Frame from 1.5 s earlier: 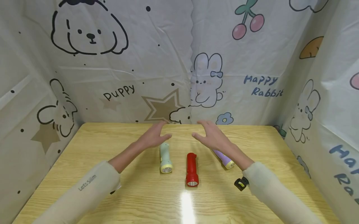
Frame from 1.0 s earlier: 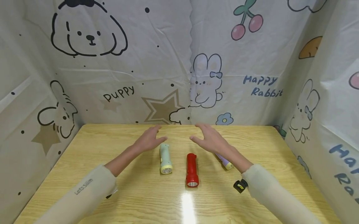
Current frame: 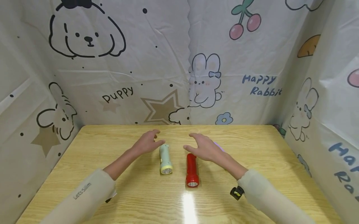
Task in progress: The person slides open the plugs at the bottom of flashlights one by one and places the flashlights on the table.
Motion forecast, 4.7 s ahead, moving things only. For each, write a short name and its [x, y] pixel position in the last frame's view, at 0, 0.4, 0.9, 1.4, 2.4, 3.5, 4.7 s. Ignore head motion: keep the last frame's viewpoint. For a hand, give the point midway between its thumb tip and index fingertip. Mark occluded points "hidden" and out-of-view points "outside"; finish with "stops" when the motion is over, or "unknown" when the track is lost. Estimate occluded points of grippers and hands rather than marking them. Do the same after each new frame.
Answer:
left hand: [159, 136] [159, 137] [159, 139] [157, 141] [158, 143] [160, 144] [161, 145]
right hand: [183, 139] [181, 141] [176, 143] [173, 146] [169, 151] [165, 154] [164, 155]

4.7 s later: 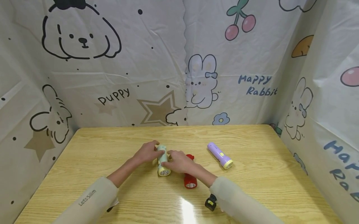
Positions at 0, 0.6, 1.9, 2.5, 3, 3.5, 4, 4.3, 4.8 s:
pale green flashlight with yellow rim: [163, 161] [163, 160] [164, 157] [163, 153] [164, 151] [165, 149] [166, 148] [166, 146] [167, 143]
left hand: [158, 146] [159, 148] [159, 144] [159, 140] [160, 138] [161, 137] [162, 135] [163, 134] [164, 133]
right hand: [161, 156] [159, 160] [161, 155] [161, 149] [162, 147] [163, 145] [163, 143] [163, 143] [165, 140]

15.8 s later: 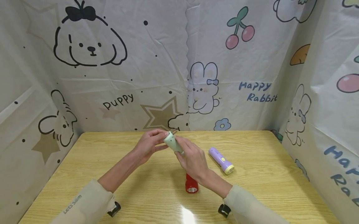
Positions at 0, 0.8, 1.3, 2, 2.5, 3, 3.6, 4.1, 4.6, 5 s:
pale green flashlight with yellow rim: [175, 146] [176, 145] [175, 145] [175, 147] [174, 151] [173, 153] [172, 156] [172, 160] stops
left hand: [166, 134] [168, 134] [167, 134] [166, 134] [166, 136] [166, 138] [165, 140] [165, 143] stops
right hand: [171, 144] [172, 142] [172, 143] [171, 143] [170, 146] [169, 147] [168, 150] [167, 153] [167, 155] [167, 156]

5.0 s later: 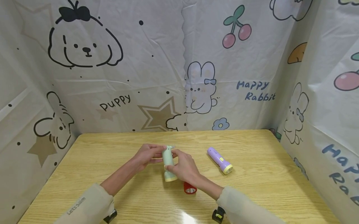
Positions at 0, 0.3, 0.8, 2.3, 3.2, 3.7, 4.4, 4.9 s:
pale green flashlight with yellow rim: [169, 163] [168, 164] [167, 165] [165, 171] [165, 172] stops
left hand: [163, 147] [163, 147] [162, 148] [161, 154] [161, 155] stops
right hand: [165, 157] [164, 158] [164, 160] [161, 164] [160, 166] [160, 168] stops

